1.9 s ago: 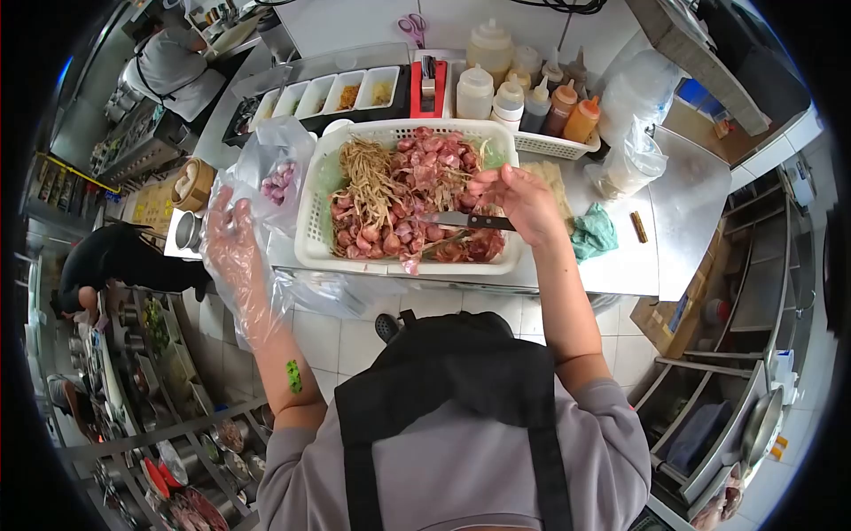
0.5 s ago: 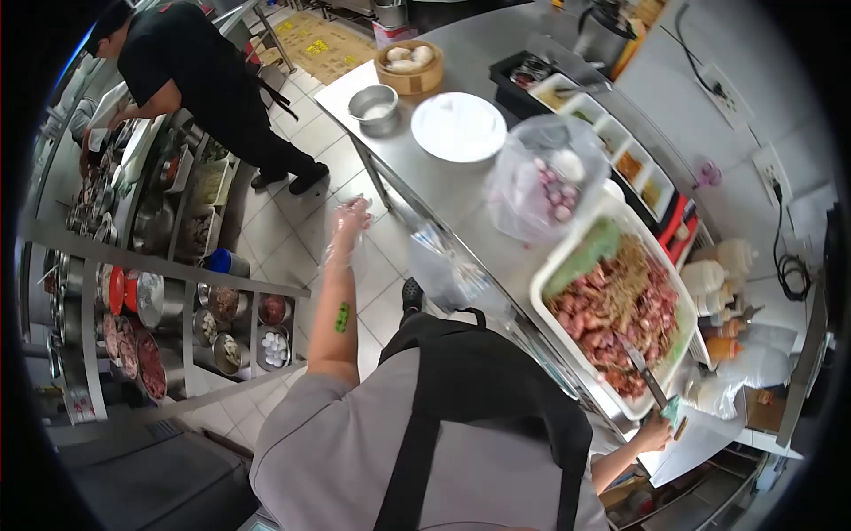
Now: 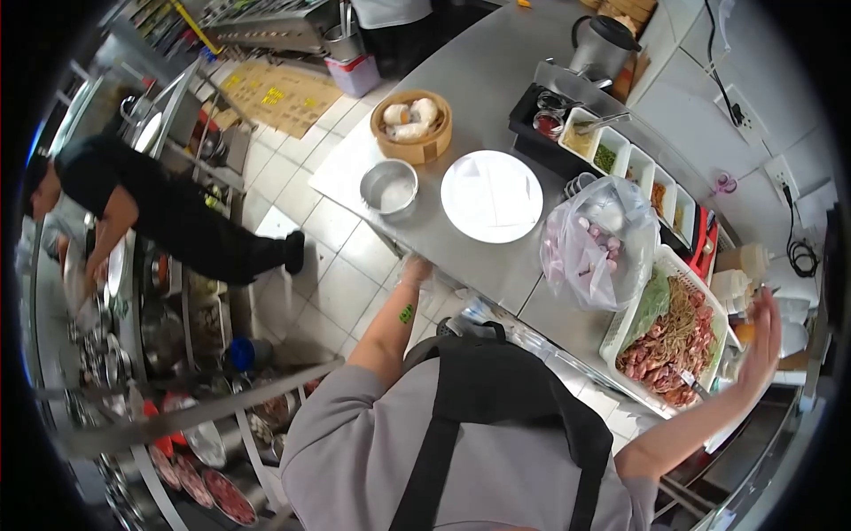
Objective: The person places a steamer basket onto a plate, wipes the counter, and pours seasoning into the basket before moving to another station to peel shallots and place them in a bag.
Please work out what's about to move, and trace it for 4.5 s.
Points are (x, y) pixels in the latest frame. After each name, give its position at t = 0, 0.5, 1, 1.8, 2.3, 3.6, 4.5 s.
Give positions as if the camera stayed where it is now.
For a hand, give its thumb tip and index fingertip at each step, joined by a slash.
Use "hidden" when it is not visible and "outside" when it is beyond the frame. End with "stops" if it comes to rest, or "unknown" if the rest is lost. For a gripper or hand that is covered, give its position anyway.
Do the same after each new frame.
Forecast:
bamboo steamer basket with dumplings: (411, 126) (412, 127) (411, 126) (444, 89) (444, 127) (675, 321) (684, 475)
white round plate: hidden hidden hidden (417, 268) (365, 310) (605, 369) (662, 472)
left hand: (432, 257)/(432, 254) (440, 255)/(438, 251) (445, 260)/(442, 255) (398, 266)/(396, 260) (322, 350)/(334, 338) (681, 388)/(681, 350) (664, 451)/(669, 438)
right hand: (768, 313)/(766, 293) (446, 115)/(458, 127) (443, 117)/(447, 131) (480, 80)/(488, 97) (496, 110)/(504, 124) (724, 359)/(722, 338) (688, 501)/(691, 491)

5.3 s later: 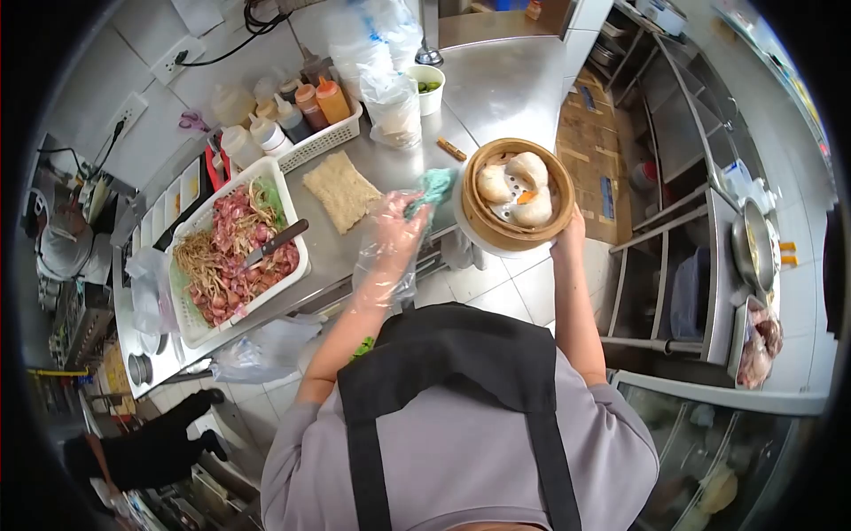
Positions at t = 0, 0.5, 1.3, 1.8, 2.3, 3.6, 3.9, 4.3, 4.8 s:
bamboo steamer basket with dumplings: (517, 192) (479, 175) (534, 121) (513, 109) stops
white round plate: (503, 219) (475, 196) (527, 134) (506, 124) stops
teal cloth: (432, 190) (426, 217) (356, 182) (356, 181) hidden (357, 185) (358, 186) (356, 202) (356, 202)
seasoning squeeze bottle with white label: (269, 135) (269, 135) (269, 135) (269, 135) (260, 129) (568, 74) (557, 90) (386, 86) (265, 133)
left hand: (426, 210)/(422, 197) (429, 245)/(435, 233) (381, 213)/(364, 187) (372, 216)/(358, 186) (374, 231)/(366, 205) (373, 219)/(368, 190) (374, 219)/(364, 188) (365, 252)/(359, 227) (306, 409)/(301, 398)
right hand: (562, 197)/(555, 187) (524, 169)/(514, 163) (565, 123)/(560, 118) (552, 79)/(551, 65) (258, 152)/(273, 132) (543, 77)/(544, 79) (541, 95)/(531, 81) (381, 88)/(379, 64) (266, 150)/(264, 121)

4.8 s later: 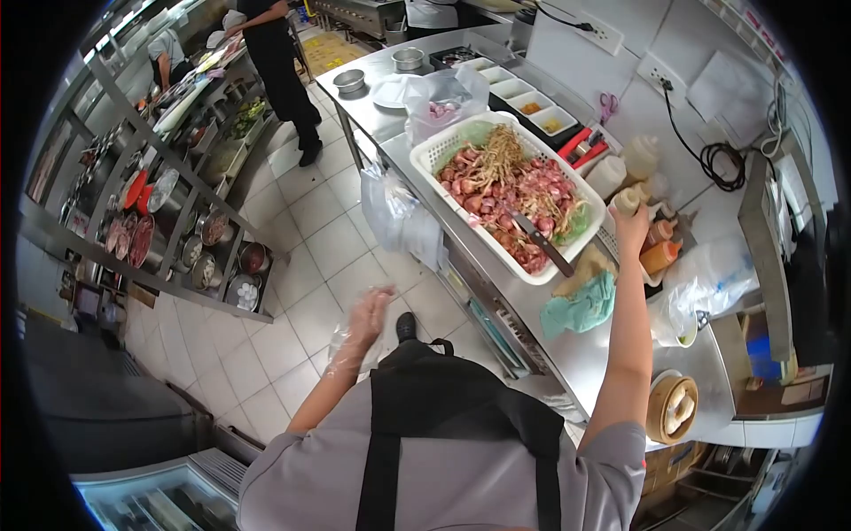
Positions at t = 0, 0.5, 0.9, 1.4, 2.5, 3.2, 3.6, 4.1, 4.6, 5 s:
seasoning squeeze bottle with white label: (628, 204) hidden hidden hidden (582, 134) hidden hidden hidden hidden hidden
small round metal bowl: (350, 82) (350, 82) (350, 82) (366, 59) (400, 123) outside outside outside (723, 509) (732, 498)
left hand: (383, 297)/(390, 287) (327, 229)/(333, 235) (284, 264)/(285, 264) (278, 308)/(278, 314) (382, 235)/(381, 238) (581, 495)/(572, 498) (667, 485)/(650, 494) (714, 503)/(696, 509) (737, 467)/(723, 475) (758, 454)/(748, 462)
right hand: (613, 207)/(636, 198) (533, 72)/(534, 88) (352, 66)/(354, 69) (381, 57)/(383, 60) (429, 119)/(437, 110) outside outside outside (724, 516)/(726, 511) (733, 503)/(733, 502)

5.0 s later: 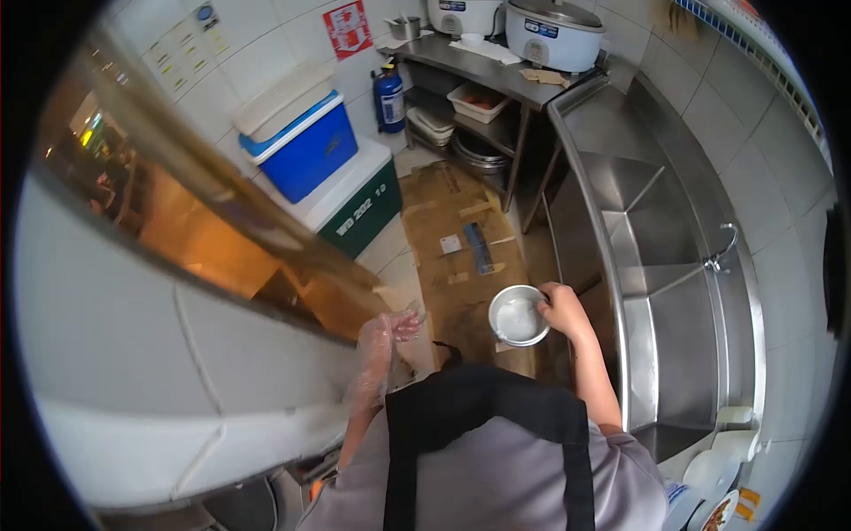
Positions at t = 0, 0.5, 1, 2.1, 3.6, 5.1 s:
small round metal bowl: (520, 315) (533, 144) (432, 46) (400, 23) (405, 20) hidden
tan rag: (544, 77) (544, 77) (544, 77) hidden (399, 54) hidden
left hand: (380, 311)/(412, 314) (411, 145)/(421, 162) (359, 123)/(364, 135) (344, 88)/(345, 94) (369, 71)/(370, 81) (532, 295)/(528, 297)
right hand: (541, 302)/(539, 292) (548, 141)/(545, 140) (443, 40)/(440, 41) (414, 16)/(418, 18) (404, 61)/(397, 55) (533, 86)/(574, 90)

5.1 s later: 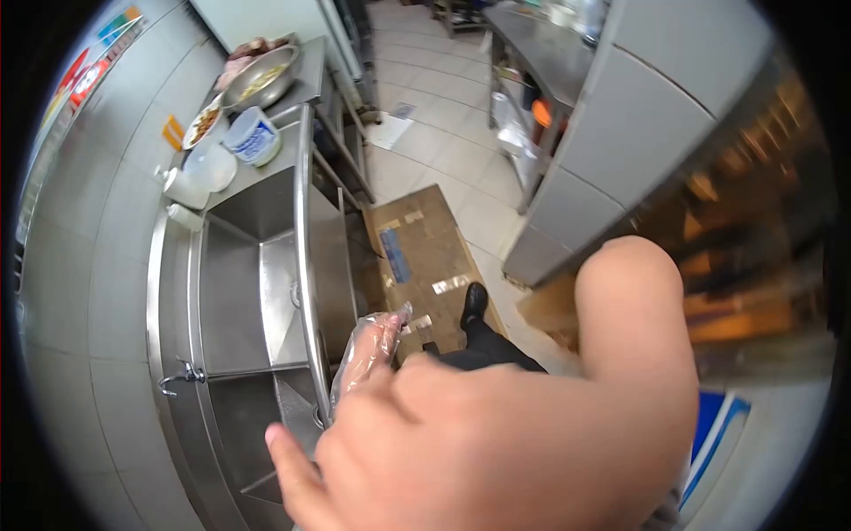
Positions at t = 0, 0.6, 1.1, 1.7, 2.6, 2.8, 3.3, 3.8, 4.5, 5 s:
left hand: (412, 288)/(414, 296) (343, 126)/(352, 137) (371, 38)/(376, 48) (391, 13)/(393, 21) outside outside outside outside outside outside
right hand: (450, 493)/(351, 461) (325, 33)/(286, 30) outside outside outside outside outside outside outside outside

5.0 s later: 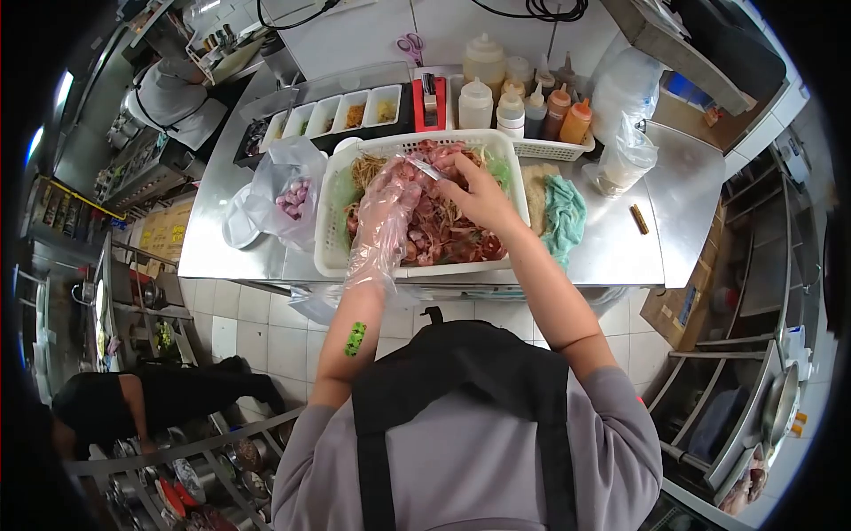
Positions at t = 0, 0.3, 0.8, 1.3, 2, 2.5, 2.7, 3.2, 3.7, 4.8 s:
red shallot: (410, 173) (407, 181) (411, 183) (415, 187) (420, 194) (421, 191) (420, 192) (426, 192) (416, 193) (412, 189)
left hand: (401, 176)/(402, 161) (398, 182)/(400, 166) (415, 192)/(412, 166) (413, 192)/(416, 175) (427, 198)/(428, 180) (414, 191)/(418, 177) (416, 194)/(418, 182) (423, 194)/(426, 180) (426, 193)/(422, 175) (410, 188)/(400, 174)
right hand: (439, 183)/(438, 168) (428, 191)/(419, 167) (437, 190)/(427, 170) (435, 203)/(422, 176) (430, 200)/(432, 192) (429, 198)/(425, 176) (429, 198)/(424, 180) (438, 192)/(436, 193) (427, 194)/(433, 182) (431, 199)/(419, 175)

